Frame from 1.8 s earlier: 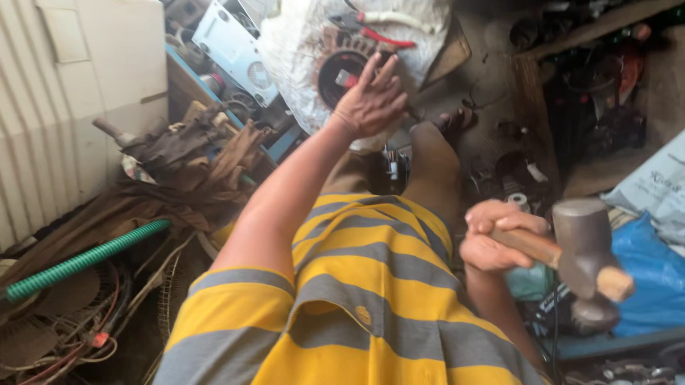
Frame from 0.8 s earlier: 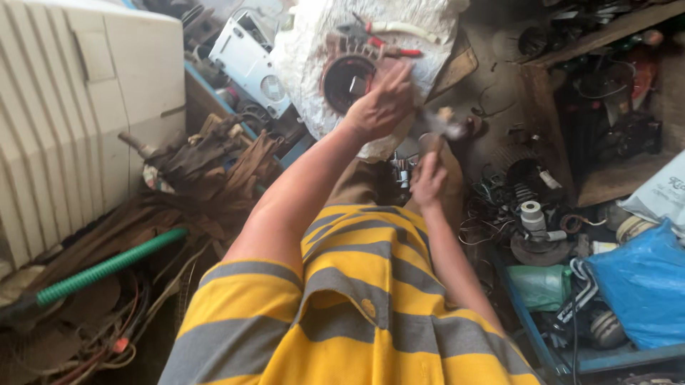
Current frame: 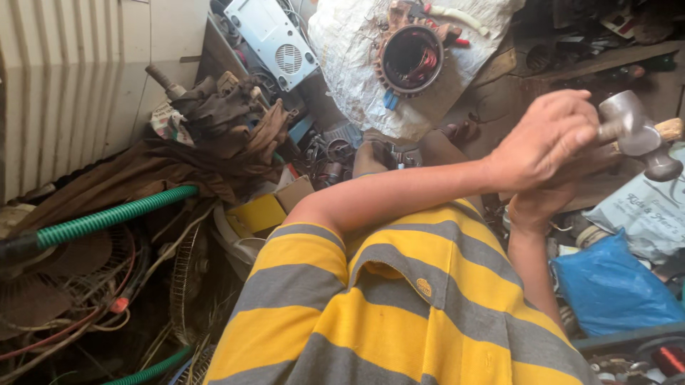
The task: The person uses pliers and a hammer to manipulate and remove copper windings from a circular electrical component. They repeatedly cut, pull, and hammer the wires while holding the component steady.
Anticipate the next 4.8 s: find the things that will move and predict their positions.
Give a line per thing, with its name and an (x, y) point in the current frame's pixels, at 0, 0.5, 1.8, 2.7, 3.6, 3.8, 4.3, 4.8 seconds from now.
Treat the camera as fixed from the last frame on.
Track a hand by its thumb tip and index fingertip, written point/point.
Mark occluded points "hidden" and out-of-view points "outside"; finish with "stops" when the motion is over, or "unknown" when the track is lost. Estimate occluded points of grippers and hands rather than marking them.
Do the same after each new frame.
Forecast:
ribbed motor housing with copper windings: (410, 56) (403, 51) (394, 52) (401, 67) (412, 56) (417, 54) (422, 52) (417, 53)
pliers with red and white handles: (441, 19) (441, 19) (441, 19) (409, 31) (512, 88) (464, 87) (449, 82) (445, 91)
wooden-handled hammer: (626, 141) outside hidden hidden hidden hidden hidden hidden
steel chisel: (601, 132) (664, 233) hidden hidden hidden hidden hidden hidden
left hand: (593, 140)/(597, 133) (406, 79)/(385, 49) (398, 63)/(378, 49) (400, 99)/(380, 59) (413, 100)/(387, 39) (419, 96)/(382, 33) (425, 88)/(386, 34) outside/(388, 14)
right hand: (534, 161)/(552, 149) (632, 252)/(639, 261) unknown

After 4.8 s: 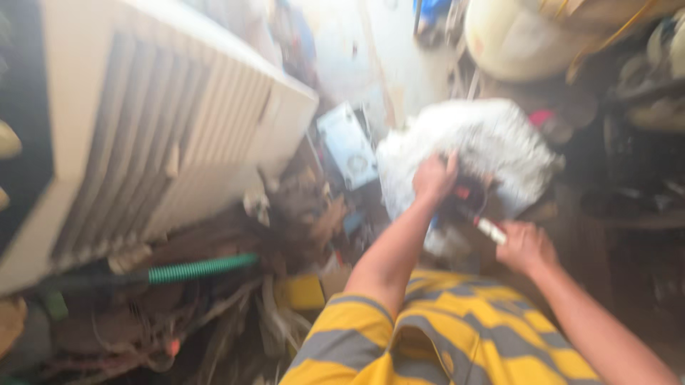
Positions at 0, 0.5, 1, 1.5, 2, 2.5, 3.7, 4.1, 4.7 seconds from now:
ribbed motor housing with copper windings: (464, 190) (450, 205) (459, 218) (463, 198) (453, 197) (446, 201) hidden (448, 205) (442, 209)
pliers with red and white handles: (487, 227) (475, 239) (487, 259) (542, 270) (534, 275) (481, 255) (478, 228) (474, 234) (462, 245)
left hand: (459, 149)/(443, 157) (445, 160)/(433, 165) (450, 175)/(436, 179) (468, 223)/(457, 195) (460, 199)/(460, 205) (413, 221)/(410, 234) unknown
right hand: (502, 240)/(499, 231) (481, 240)/(474, 233) (488, 265)/(487, 259) (545, 304)/(524, 268) (523, 308)/(514, 269) (505, 294)/(467, 261) (490, 255)/(496, 246) (486, 258)/(496, 244) (472, 265)/(483, 249)

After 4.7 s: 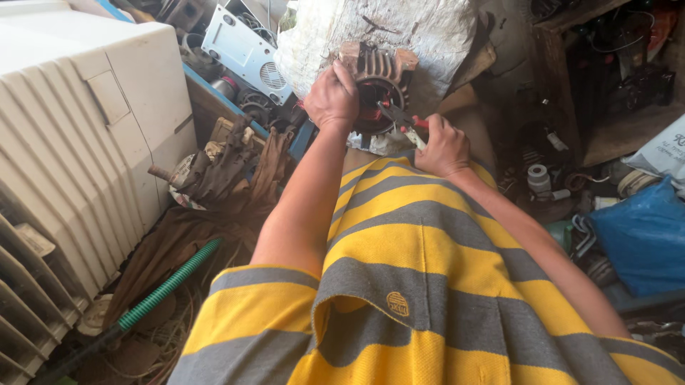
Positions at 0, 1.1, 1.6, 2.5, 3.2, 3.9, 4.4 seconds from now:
ribbed motor housing with copper windings: (375, 94) (358, 99) (378, 83) (379, 97) (373, 86) (388, 74) (380, 72)
pliers with red and white handles: (407, 126) (400, 129) (413, 111) (410, 128) (406, 117) (434, 113) (469, 132)
left hand: (340, 61)/(344, 74) (328, 76)/(332, 85) (335, 56)/(337, 61) (340, 75)/(345, 85) (375, 127)/(353, 123) (387, 127)/(368, 119) (354, 116)/(351, 114)
right hand: (422, 143)/(428, 123) (415, 146)/(419, 124) (428, 131)/(431, 109) (418, 138)/(423, 120) (425, 150)/(423, 123) (460, 140)/(449, 123) (491, 163)/(459, 145)

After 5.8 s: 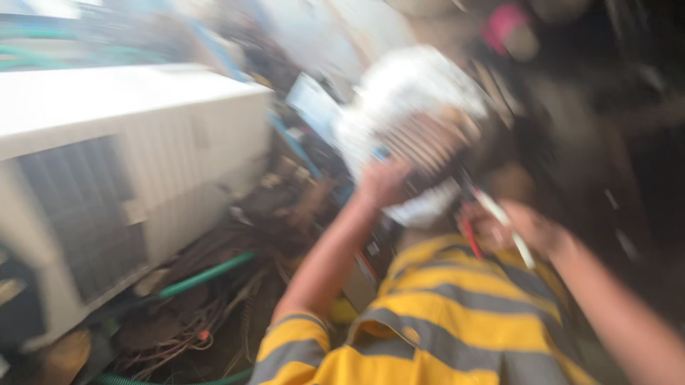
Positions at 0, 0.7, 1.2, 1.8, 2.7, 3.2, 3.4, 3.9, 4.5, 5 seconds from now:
pliers with red and white handles: (482, 212) (461, 229) (460, 222) (457, 215) (452, 190) (461, 207) (460, 205) (459, 202) (448, 185) (452, 206)
left hand: (412, 188)/(408, 173) (409, 191)/(389, 178) (420, 197)/(392, 186) (417, 197)/(387, 185) (425, 198)/(400, 169) (425, 190)/(397, 175) (423, 188)/(394, 172) (421, 193)/(393, 177) (423, 179)/(393, 166) (412, 195)/(391, 179)
right hand: (496, 234)/(467, 216) (479, 258)/(446, 235) (474, 252)/(451, 233) (474, 240)/(442, 220) (457, 214)/(463, 197) (463, 225)/(445, 212) (474, 224)/(441, 207) (471, 219)/(443, 210) (450, 213)/(457, 190) (450, 219)/(441, 213)

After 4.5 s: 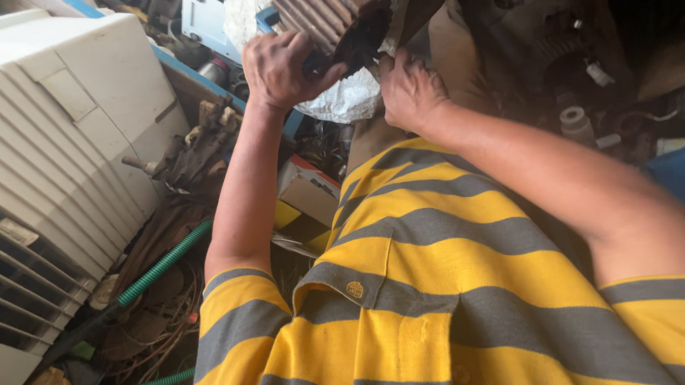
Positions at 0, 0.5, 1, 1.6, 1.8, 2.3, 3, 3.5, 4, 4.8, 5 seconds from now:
ribbed motor housing with copper windings: (334, 28) (330, 31) (345, 24) (340, 23) (336, 27) (334, 33) (350, 31) (344, 30) (345, 35) (343, 22) (345, 20)
pliers with red and white handles: (381, 64) (392, 88) (374, 81) (391, 84) (383, 86) (375, 101) (395, 105) (385, 95) (363, 80) (355, 59) (369, 48)
left hand: (346, 64)/(304, 59) (341, 90)/(309, 78) (352, 75)/(319, 65) (344, 78)/(314, 67) (342, 82)/(312, 68) (341, 90)/(312, 76) (344, 86)/(318, 76) (331, 89)/(304, 82) (336, 79)/(307, 74) (327, 62)/(299, 60) (331, 59)/(301, 60)
right hand: (393, 98)/(394, 67) (394, 104)/(383, 102) (385, 110)/(390, 93) (403, 102)/(383, 100) (394, 117)/(391, 105) (381, 124)/(382, 117) (401, 124)/(378, 121) (400, 120)/(373, 118) (367, 104)/(371, 95) (377, 92)/(386, 82) (404, 77)/(404, 68)

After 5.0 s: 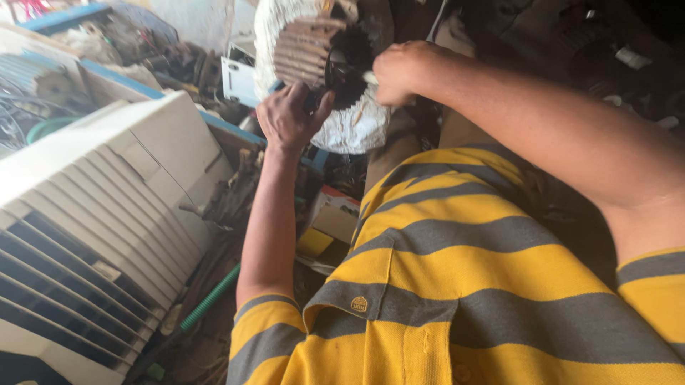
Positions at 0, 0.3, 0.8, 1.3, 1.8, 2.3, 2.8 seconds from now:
ribbed motor housing with copper windings: (321, 62) (309, 45) (319, 93) (317, 88) (309, 82) stops
pliers with red and white handles: (369, 78) (418, 60) (468, 73) (445, 79) (444, 104) (476, 105) (461, 104)
left hand: (332, 94)/(306, 100) (325, 63)/(311, 65) (299, 68)/(320, 71) (290, 53)/(311, 52) (254, 52)/(264, 72) (264, 58)/(284, 66) (332, 103)/(309, 91)
right hand: (405, 97)/(406, 89) (432, 82)/(426, 72) (480, 103)/(469, 88) (460, 116)/(454, 98) (456, 137)/(451, 121) (487, 137)/(480, 120) (477, 137)/(469, 120)

